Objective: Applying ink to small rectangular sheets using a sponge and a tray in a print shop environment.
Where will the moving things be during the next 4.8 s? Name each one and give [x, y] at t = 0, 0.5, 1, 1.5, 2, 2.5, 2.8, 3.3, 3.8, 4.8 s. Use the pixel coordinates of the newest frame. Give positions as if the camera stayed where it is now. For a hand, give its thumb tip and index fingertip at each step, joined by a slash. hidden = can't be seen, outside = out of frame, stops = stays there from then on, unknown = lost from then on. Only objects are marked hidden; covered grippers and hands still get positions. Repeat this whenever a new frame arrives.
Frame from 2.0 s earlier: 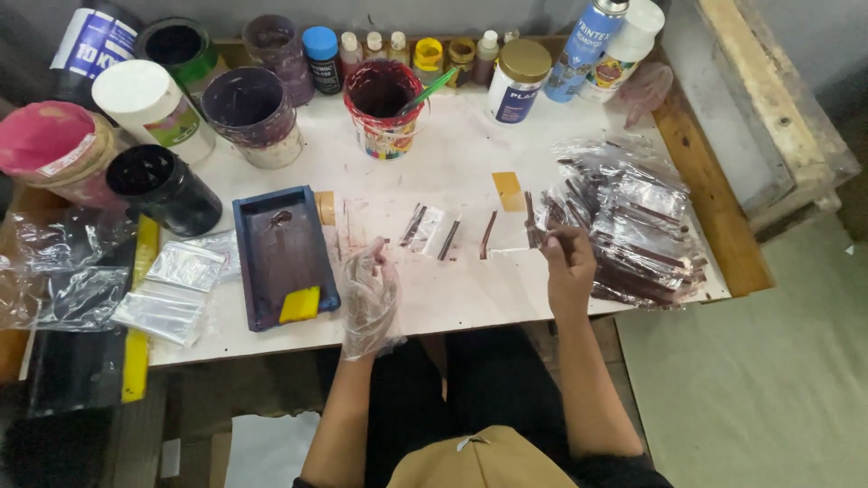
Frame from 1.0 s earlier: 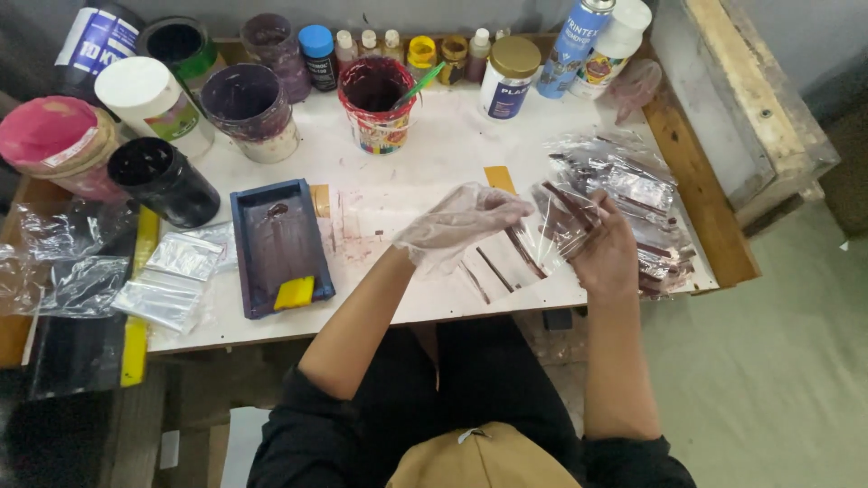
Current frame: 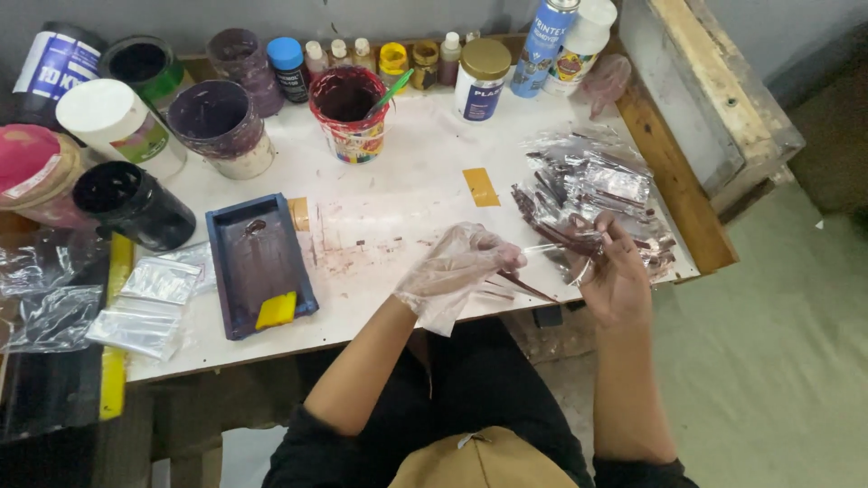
clear plastic strip with brown ink stripes: [542, 268] [611, 287] [665, 278] [629, 215] [610, 209] hidden hidden hidden hidden hidden
left hand: [524, 265]/[522, 271] [579, 282]/[580, 292] [602, 303]/[625, 292] [572, 287]/[580, 260] [566, 281]/[570, 250] [495, 283]/[506, 258] [371, 309]/[387, 274] outside/[135, 417] outside [127, 456]/[91, 419]
right hand: [604, 235]/[601, 232] [678, 254]/[677, 258] [734, 229]/[730, 228] [692, 151]/[694, 150] [652, 136]/[642, 133] [689, 147]/[678, 131] [642, 247]/[641, 234] [461, 293]/[449, 287] [283, 344]/[269, 343] [169, 341]/[178, 335]

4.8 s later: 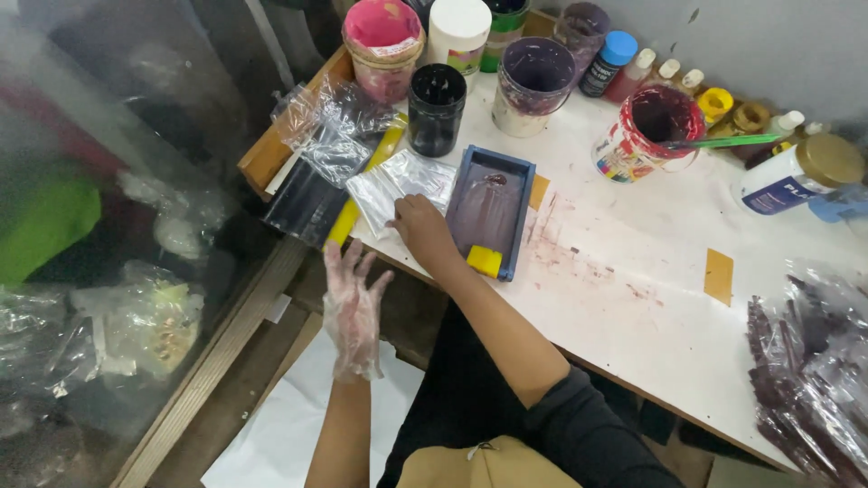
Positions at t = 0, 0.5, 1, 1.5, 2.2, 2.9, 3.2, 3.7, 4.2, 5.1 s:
stack of clear plastic sheets: [396, 187] [393, 181] [410, 176] [407, 170] [384, 195] [387, 188] [390, 185] [385, 192] stops
blank clear plastic strip: hidden hidden hidden hidden hidden [507, 132] [593, 190] [644, 278] [666, 335] [650, 297]
left hand: [352, 288]/[333, 242] [348, 235]/[354, 205] [355, 227]/[357, 200] [431, 194]/[385, 160] [366, 212]/[363, 209] [387, 226]/[382, 214] [389, 246]/[383, 216] [569, 341]/[534, 263] [668, 360]/[660, 320] [620, 277]/[611, 272]
right hand: [391, 219]/[398, 219] [416, 184]/[417, 182] [484, 158]/[477, 161] [423, 192]/[429, 194] [427, 185]/[434, 192] [572, 148]/[562, 157] [680, 215]/[668, 205] [715, 296]/[697, 296] [688, 355]/[681, 364] [746, 246]/[741, 256]

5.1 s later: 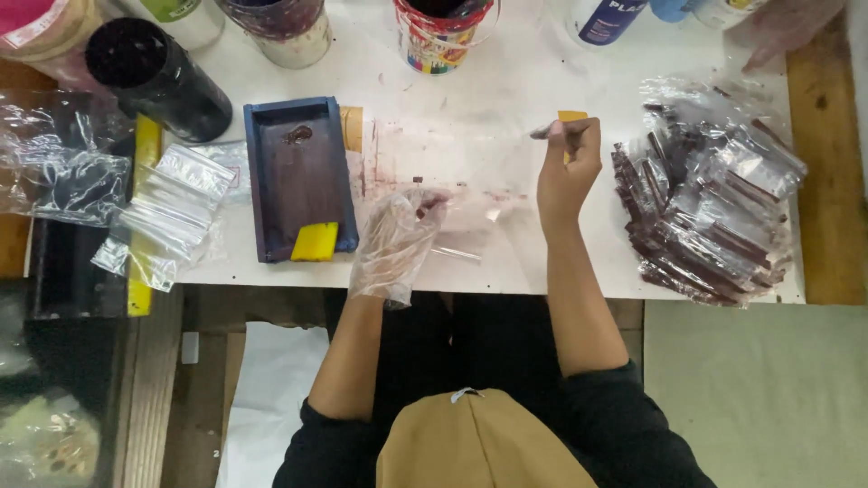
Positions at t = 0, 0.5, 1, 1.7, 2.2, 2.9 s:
blank clear plastic strip: [486, 217] [484, 202] [521, 201] [480, 206] [476, 205] [478, 194]
left hand: [450, 208]/[446, 201] [457, 216]/[441, 141] [506, 203]/[511, 188] [431, 206]/[433, 204] [420, 212]/[421, 201] [402, 201]/[398, 200]
right hand: [557, 121]/[558, 133] [535, 132]/[544, 132] [578, 142]/[568, 128] [548, 113]/[537, 130] [557, 119]/[555, 123] [574, 113]/[563, 115]

